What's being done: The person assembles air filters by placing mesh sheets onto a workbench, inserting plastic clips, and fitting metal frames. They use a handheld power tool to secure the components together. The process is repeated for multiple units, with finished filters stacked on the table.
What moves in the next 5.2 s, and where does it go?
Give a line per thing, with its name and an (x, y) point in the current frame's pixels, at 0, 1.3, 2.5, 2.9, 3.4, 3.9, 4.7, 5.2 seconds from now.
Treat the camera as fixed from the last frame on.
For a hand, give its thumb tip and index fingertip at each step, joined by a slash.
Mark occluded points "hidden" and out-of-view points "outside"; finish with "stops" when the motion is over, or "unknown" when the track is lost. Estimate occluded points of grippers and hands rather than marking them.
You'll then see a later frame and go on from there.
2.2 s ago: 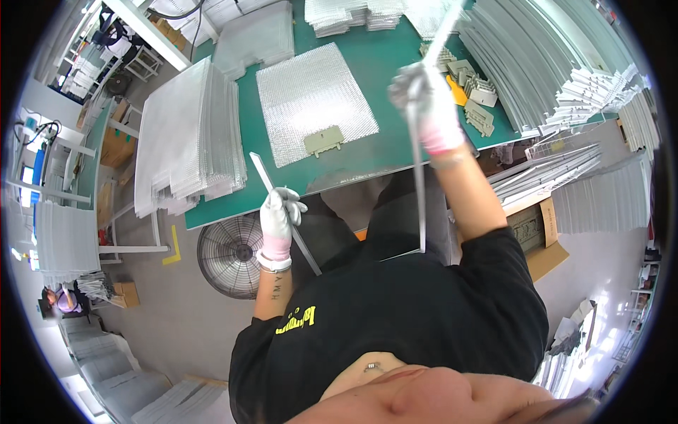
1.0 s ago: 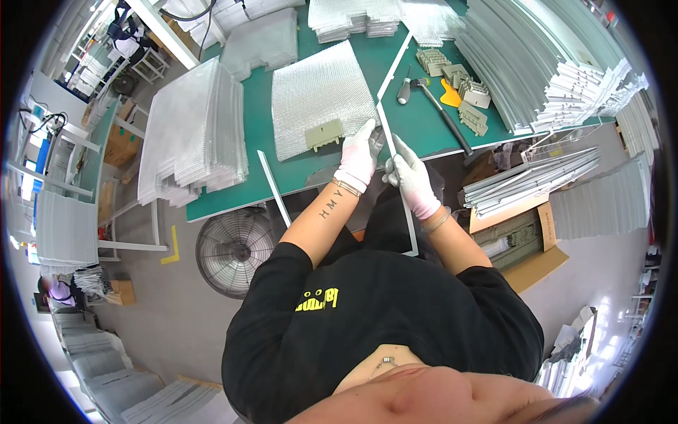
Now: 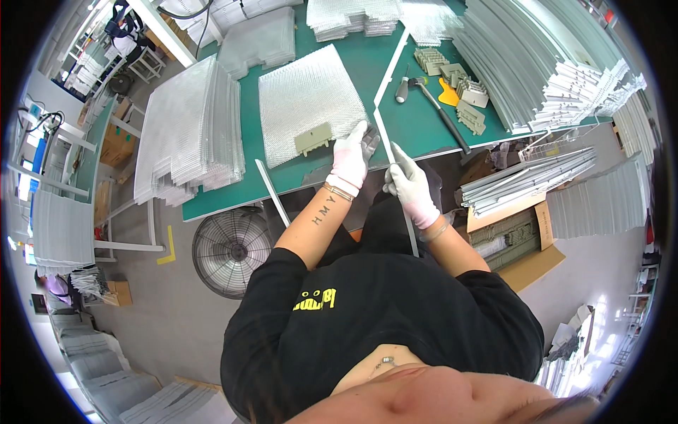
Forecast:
silver mesh sheet: (310, 104) (312, 99) (272, 50) outside outside (284, 44) (288, 66) (283, 62)
aluminium frame strip: (397, 180) (405, 175) (405, 171) (383, 94) (375, 93) (375, 87) (374, 90) (370, 74)
beige plastic clip: (312, 139) (325, 136) (319, 164) (304, 53) (302, 67) (298, 114) (302, 119) (297, 111)
left hand: (361, 125)/(366, 121) (351, 166)/(355, 150) (237, 197)/(222, 183) (215, 99)/(200, 81) (241, 96)/(233, 82) (238, 111)/(225, 85) (242, 114)/(236, 101) (201, 86)/(190, 74)
right hand: (391, 167)/(389, 146) (365, 113)/(366, 118) (404, 131)/(395, 98) (392, 28)/(397, 30) (377, 54)/(376, 39) (385, 54)/(383, 45) (376, 59)/(372, 41) (376, 32)/(372, 14)

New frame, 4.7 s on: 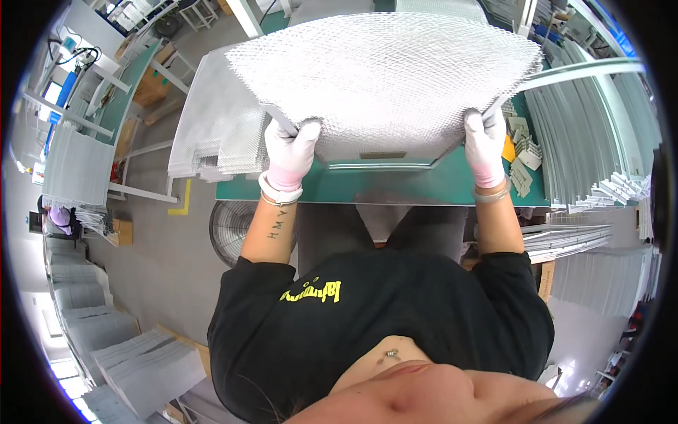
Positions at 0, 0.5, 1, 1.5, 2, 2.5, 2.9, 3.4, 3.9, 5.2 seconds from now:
silver mesh sheet: (383, 93) (381, 90) (382, 89) (383, 90) (381, 90) (383, 93) (385, 98) (385, 88) (384, 118) (395, 249)
aluminium frame strip: (458, 146) (464, 138) (459, 141) (461, 138) (462, 135) (468, 131) (469, 145) (465, 140) (458, 147) (462, 208)
left hand: (315, 124)/(311, 106) (278, 83)/(268, 66) (275, 91)/(258, 69) (279, 100)/(256, 72) (281, 106)/(255, 77) (280, 112)/(257, 85) (279, 104)/(256, 75) (296, 95)/(290, 81) (311, 125)/(303, 106) (394, 200)/(400, 173)
right hand: (466, 110)/(467, 88) (479, 89)/(480, 66) (477, 82)/(480, 64) (486, 89)/(488, 70) (485, 99)/(480, 82) (489, 98)/(495, 100) (482, 98)/(478, 80) (482, 87)/(488, 101) (466, 122)/(471, 103) (472, 274)/(486, 265)

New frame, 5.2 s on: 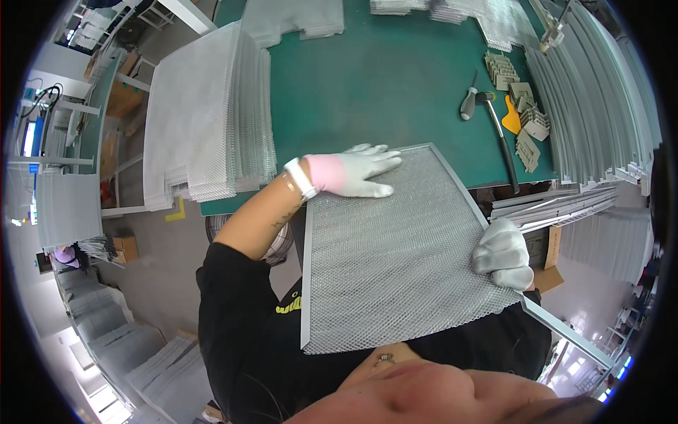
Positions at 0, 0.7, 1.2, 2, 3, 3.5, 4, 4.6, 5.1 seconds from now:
silver mesh sheet: (397, 252) (394, 252) (389, 248) (361, 97) (399, 247) (392, 225) (360, 95) (366, 104) (369, 130)
aluminium frame strip: (468, 201) (467, 205) (473, 202) (477, 88) (470, 189) (475, 169) (474, 78) (477, 105) (486, 130)
beige plastic clip: hidden hidden (391, 163) (371, 152) (372, 163) (368, 158) (363, 150) (369, 157) (370, 175)
left hand: (391, 193)/(395, 156) (395, 176)/(403, 157) (384, 148)/(375, 148) (245, 106)/(216, 86) (342, 190)/(346, 169) (325, 241)/(333, 220) (267, 84)/(240, 63) (256, 112)/(249, 101) (261, 136)/(259, 123)
right hand: (482, 283)/(496, 272) (481, 278)/(490, 279) (484, 278)/(494, 269) (432, 126)/(440, 99) (502, 267)/(501, 256) (514, 220)/(517, 199) (398, 133)/(471, 100) (482, 65)/(519, 4) (525, 102)/(498, 51)

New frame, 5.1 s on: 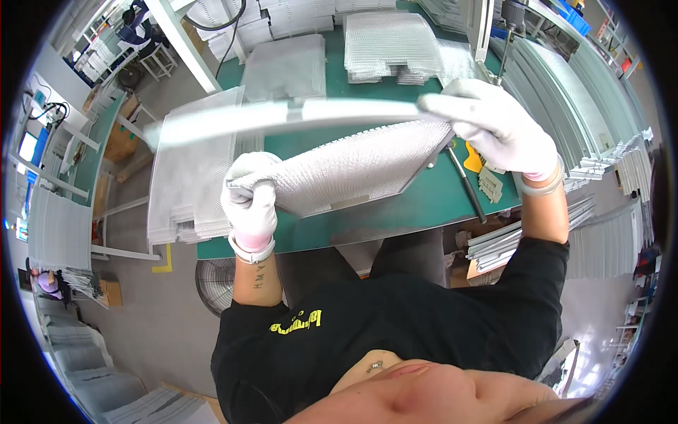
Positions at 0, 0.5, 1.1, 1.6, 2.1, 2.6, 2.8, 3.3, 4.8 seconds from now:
silver mesh sheet: (347, 170) (345, 186) (324, 179) (317, 178) (331, 162) (330, 157) (362, 151) (365, 142) (368, 145)
aluminium frame strip: (429, 159) (411, 178) (396, 185) (397, 184) (406, 168) (320, 147) (357, 130) (375, 117) (376, 114)
beige plastic clip: (350, 201) (344, 205) (327, 211) (325, 213) (335, 205) (312, 162) (305, 149) (311, 142) (309, 138)
black-handled mallet: (464, 178) (464, 178) (464, 178) (464, 178) (464, 178) (471, 178) (514, 164) (535, 169) (469, 187)
orange power screwdriver with grey screw feeder: hidden hidden outside outside outside outside hidden hidden (497, 77)
left hand: (267, 178)/(266, 168) (288, 179)/(279, 175) (282, 162)/(225, 163) (258, 155)/(231, 147) (256, 148)/(235, 130) (453, 162)/(484, 149) (469, 162)/(463, 152) (463, 152)/(448, 139) (484, 152)/(469, 150)
right hand: (456, 133)/(430, 103) (413, 153)/(378, 142) (373, 140)/(323, 127) (365, 134)/(318, 123) (430, 107)/(414, 69) (472, 192)/(475, 181) (513, 198)/(517, 172) (541, 205)/(544, 169) outside

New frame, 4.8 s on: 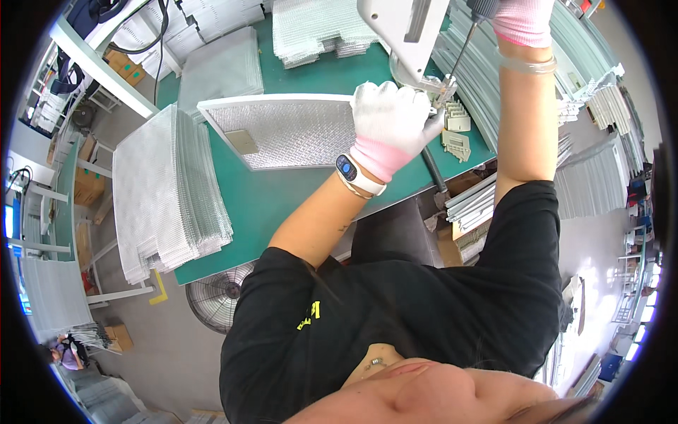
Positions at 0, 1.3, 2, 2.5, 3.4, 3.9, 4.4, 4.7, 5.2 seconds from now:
silver mesh sheet: (305, 132) (301, 128) (320, 184) (333, 221) (392, 252) (374, 245) (360, 249) (373, 248) (394, 254)
aluminium frame strip: (307, 98) (305, 95) (290, 210) (384, 204) (378, 237) (357, 207) (349, 198) (365, 208) (371, 240)
beige plastic clip: (242, 141) (245, 136) (269, 140) (312, 169) (340, 199) (361, 222) (360, 210) (363, 217) (367, 229)
orange power screwdriver with grey screw feeder: (424, 21) (456, 56) (456, 59) (375, 86) (378, 124) hidden hidden hidden hidden
left hand: (437, 112)/(420, 113) (418, 117)/(422, 104) (364, 258)/(354, 255) (302, 181)/(287, 161) (359, 250)/(350, 240) (344, 233)/(337, 205) (348, 214)/(335, 187) (356, 220)/(348, 197) (366, 243)/(347, 247)

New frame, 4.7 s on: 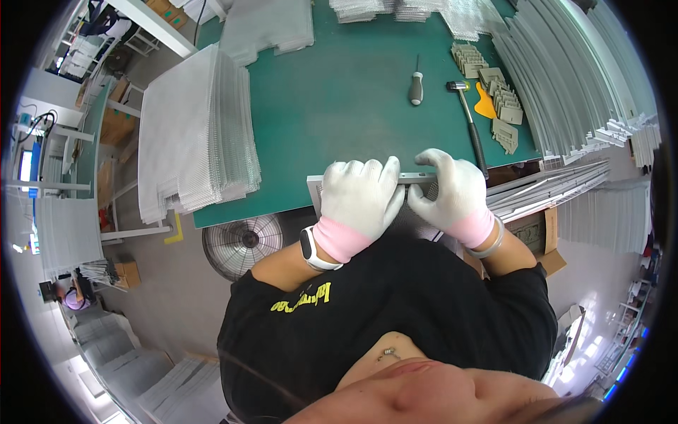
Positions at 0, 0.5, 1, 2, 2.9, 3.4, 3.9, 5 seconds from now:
silver mesh sheet: (407, 220) (428, 232) (422, 229) (440, 230) (433, 220) (430, 215) (410, 206) (529, 129)
aluminium frame strip: (407, 177) (408, 212) (407, 200) (432, 205) (477, 225) (427, 182) (423, 152) (525, 213)
beige plastic clip: (404, 185) (406, 199) (408, 212) hidden hidden (422, 195) (424, 171) (609, 180)
orange power screwdriver with grey screw feeder: hidden hidden (416, 70) (394, 77) (474, 104) (445, 58) hidden outside
left hand: (395, 188)/(392, 162) (402, 214)/(382, 214) (398, 207)/(387, 196) (420, 207)/(425, 178) (417, 206)/(415, 188) (411, 187)/(403, 171) (409, 162)/(404, 126) (208, 202)/(196, 161)

